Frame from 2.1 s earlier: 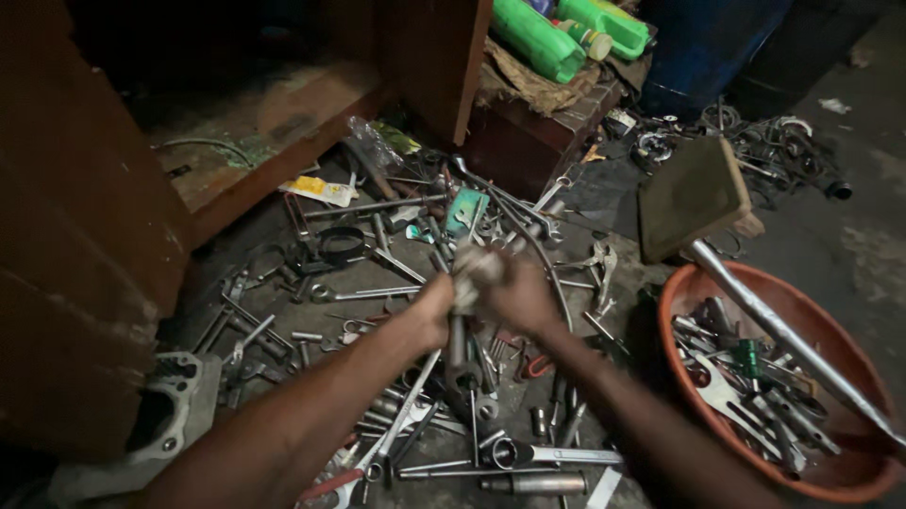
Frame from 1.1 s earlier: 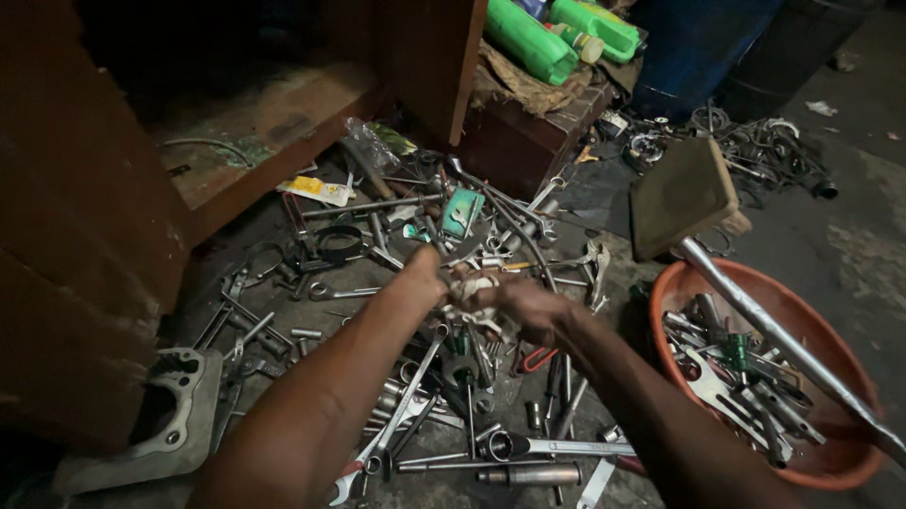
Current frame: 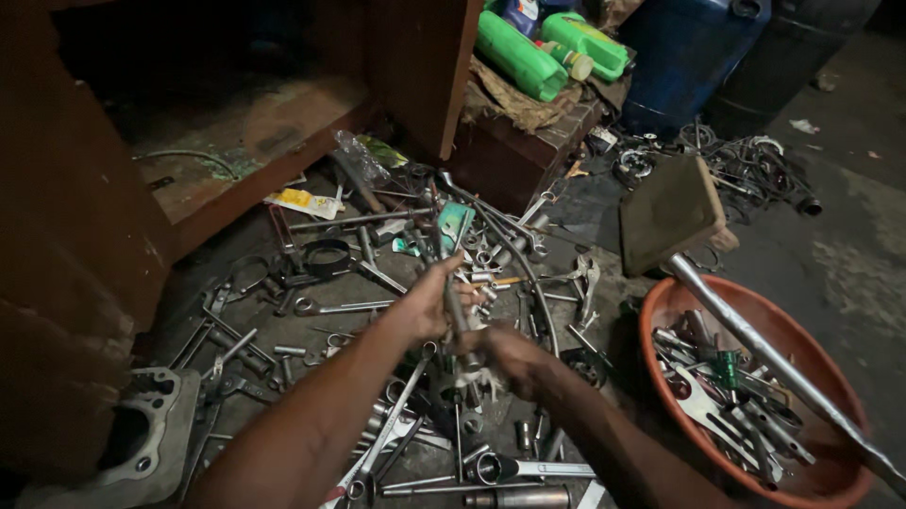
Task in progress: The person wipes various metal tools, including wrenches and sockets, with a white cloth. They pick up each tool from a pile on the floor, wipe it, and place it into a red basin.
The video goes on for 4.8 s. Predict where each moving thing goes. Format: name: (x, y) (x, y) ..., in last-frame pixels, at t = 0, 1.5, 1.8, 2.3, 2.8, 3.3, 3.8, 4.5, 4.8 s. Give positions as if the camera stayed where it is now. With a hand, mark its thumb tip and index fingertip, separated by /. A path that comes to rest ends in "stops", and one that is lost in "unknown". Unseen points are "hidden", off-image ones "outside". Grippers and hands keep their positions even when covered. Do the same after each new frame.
dirty white cloth: (476, 368) (522, 331) (523, 335) (537, 252) (431, 199) (430, 201) (426, 216) (446, 330) (441, 306)
Y-shaped metal holder tool: (453, 300) (765, 412) stops
large double open-end wrench: hidden (415, 365) (432, 359) (449, 182) (414, 186) (404, 194) (398, 196) (375, 257) (393, 261)
left hand: (456, 256)/(462, 285) (428, 403)/(456, 366) (429, 387)/(449, 373) (473, 211)/(454, 180) (419, 204)/(416, 177) (418, 191)/(415, 179) (425, 173)/(412, 187) (372, 179)/(359, 224) (388, 177)/(381, 216)
right hand: (456, 341)/(454, 346) (517, 332)/(524, 322) (513, 326)/(529, 320) (560, 220)/(556, 231) (438, 223)/(447, 210) (417, 235)/(439, 208) (415, 228)/(427, 221) (427, 315)/(440, 309) (426, 309)/(452, 312)

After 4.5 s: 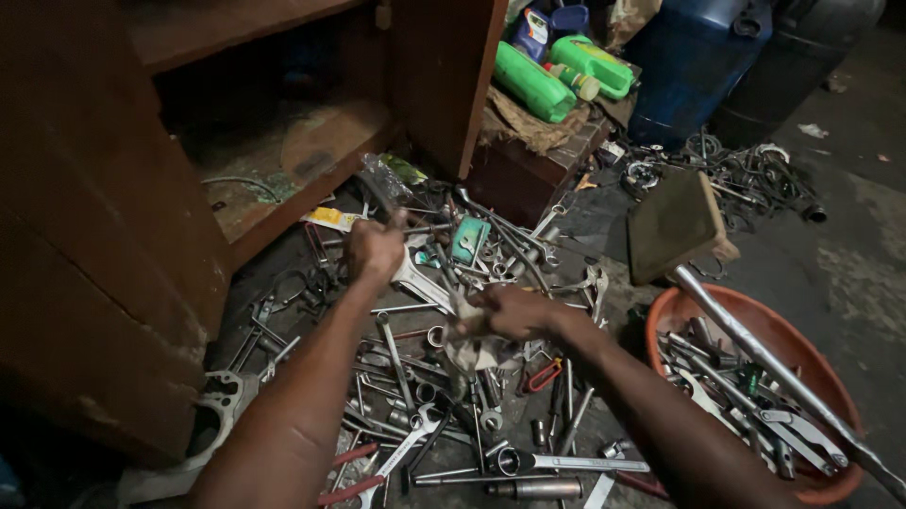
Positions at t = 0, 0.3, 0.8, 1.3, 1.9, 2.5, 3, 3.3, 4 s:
dirty white cloth: (473, 336) (468, 316) (460, 301) (459, 301) (485, 278) (460, 279) (498, 234) (464, 252) (464, 244)
large double open-end wrench: (419, 280) (433, 283) (437, 263) (440, 266) (461, 234) (428, 240) (419, 244) (405, 245) (421, 237)
left hand: (408, 211)/(397, 247) (423, 210)/(416, 241) (444, 206)/(436, 248) (451, 218)/(433, 244) (447, 243)/(451, 269) (418, 203)/(443, 224) (400, 203)/(400, 224) (398, 203)/(405, 208) (408, 208)/(403, 219)
right hand: (458, 325)/(467, 319) (456, 319)/(476, 321) (441, 265)/(468, 287) (462, 315)/(465, 275) (477, 268)/(472, 268) (463, 284)/(446, 263) (513, 222)/(511, 214) (468, 256)/(474, 227) (473, 272)/(469, 250)

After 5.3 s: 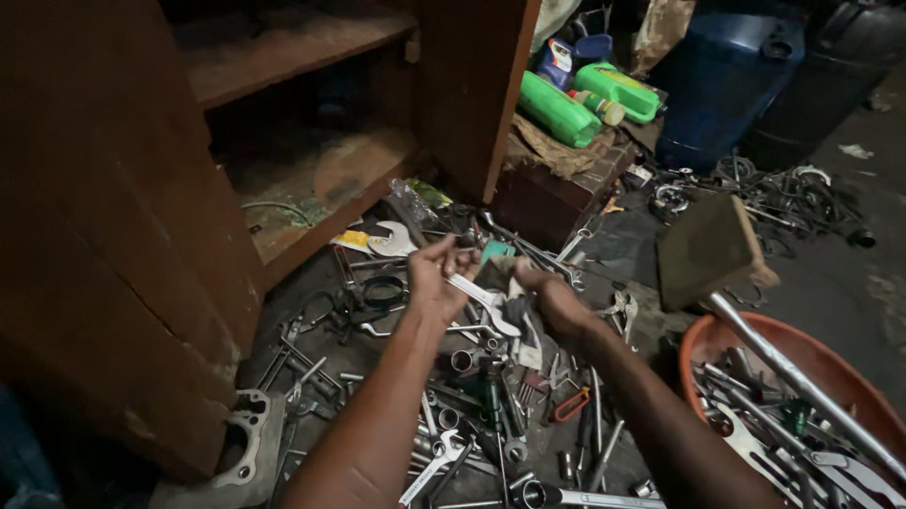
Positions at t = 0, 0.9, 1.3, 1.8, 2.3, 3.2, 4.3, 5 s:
dirty white cloth: (518, 308) (504, 266) (462, 330) (485, 296) (498, 328) (549, 273) (552, 298) (510, 280)
large double open-end wrench: (449, 277) (418, 282) (423, 289) (429, 284) (439, 284) (438, 294) (431, 310) (470, 314)
left hand: (449, 235)/(442, 255) (423, 265)/(425, 269) (400, 247)/(403, 273) (445, 260)/(447, 272) (434, 250)/(446, 251) (466, 287)/(448, 300) (436, 328)/(429, 330) (466, 337)/(463, 327)
right hand: (518, 274)/(495, 281) (529, 276)/(508, 253) (477, 289)/(463, 316) (485, 318)/(499, 306) (500, 279)/(488, 297) (546, 275)/(558, 246) (566, 312)/(557, 301) (536, 283)/(531, 264)

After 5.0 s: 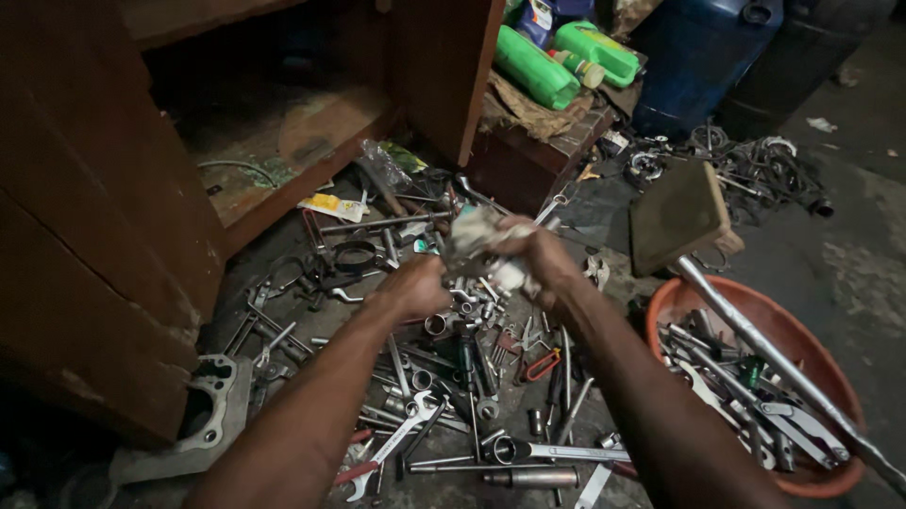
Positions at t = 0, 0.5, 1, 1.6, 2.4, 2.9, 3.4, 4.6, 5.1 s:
dirty white cloth: (478, 240) (466, 302) (655, 311) (637, 313) (531, 304) (517, 314) (490, 306) (477, 246) (438, 293)
large double open-end wrench: (439, 277) (452, 263) (679, 318) (689, 351) (702, 393) stops
long offset ring spanner: (396, 362) (396, 362) (396, 362) (396, 362) (402, 319) (400, 342) (488, 282) (489, 232) (413, 238)
left hand: (434, 300)/(432, 291) (454, 240)/(480, 257) (405, 278)/(408, 283) (392, 319)/(378, 323) (405, 353)/(389, 348) (400, 358)/(390, 360) (457, 279)/(467, 284) (462, 227)/(475, 260) (416, 246)/(426, 247)
right hand: (504, 244)/(499, 225) (487, 239)/(462, 259) (630, 277)/(614, 279) (658, 292)/(653, 294) (528, 298)/(532, 290) (528, 299)/(527, 297) (488, 276)/(477, 286) (475, 245)/(483, 238) (443, 287)/(446, 270)

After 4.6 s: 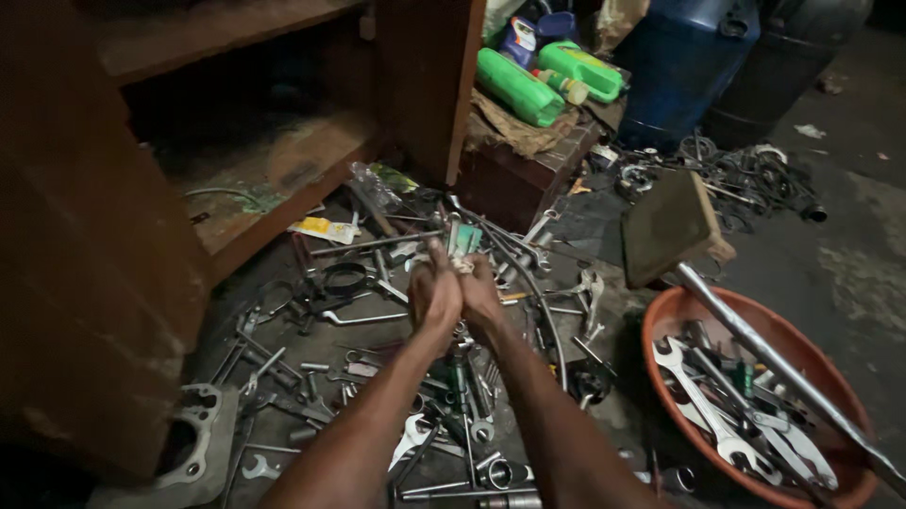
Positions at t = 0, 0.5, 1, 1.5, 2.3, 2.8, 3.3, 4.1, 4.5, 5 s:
dirty white cloth: (463, 266) (424, 315) (464, 300) (451, 279) (438, 342) (467, 271) (403, 311) (466, 298) stops
long offset ring spanner: (452, 262) (403, 276) (381, 286) (364, 278) (390, 254) (352, 257) (337, 284) (420, 333) (415, 330) (393, 306)
left hand: (444, 249)/(460, 280) (402, 267)/(413, 268) (347, 230)/(348, 260) (378, 249)/(369, 255) (402, 225)/(416, 233) (368, 228)/(365, 230) (348, 249)/(355, 249) (445, 359)/(433, 354) (429, 342)/(428, 338) (420, 312)/(414, 307)
right hand: (461, 264)/(469, 257) (428, 309)/(431, 291) (465, 272)/(454, 282) (438, 278)/(451, 271) (437, 306)/(430, 319) (471, 254)/(470, 242) (417, 332)/(395, 319) (478, 273)/(472, 269) (446, 298)/(454, 297) (450, 300)/(458, 306)

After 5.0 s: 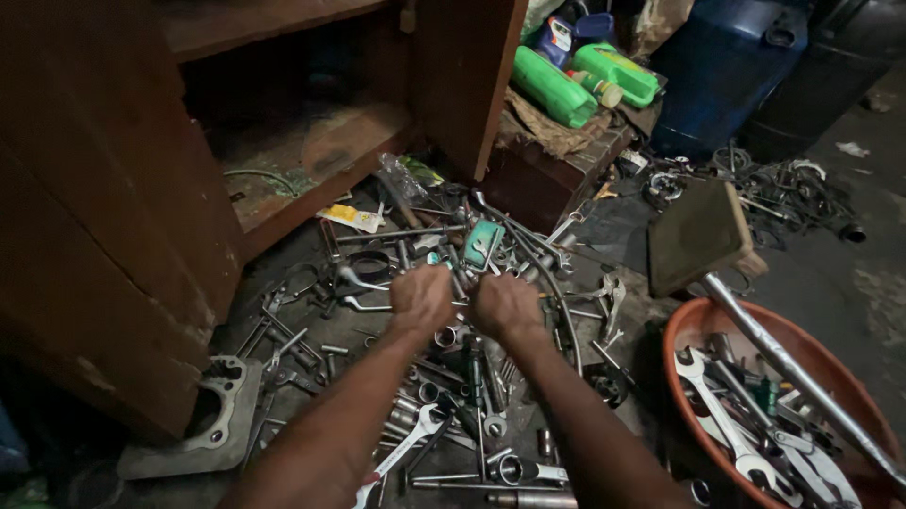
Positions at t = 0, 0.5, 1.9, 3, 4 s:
dirty white cloth: (481, 294) (523, 264) (531, 279) (703, 338) (482, 369)
long offset ring spanner: (418, 291) (423, 295) (408, 299) (725, 329) (723, 399)
left hand: (441, 301)/(435, 296) (443, 296)/(440, 289) (420, 270)/(437, 290) (386, 282)/(388, 290) (413, 327)/(412, 334)
right hand: (472, 291)/(479, 298) (514, 243)/(502, 255) (512, 274)/(511, 271) (710, 254)/(695, 250) (461, 335)/(469, 332)

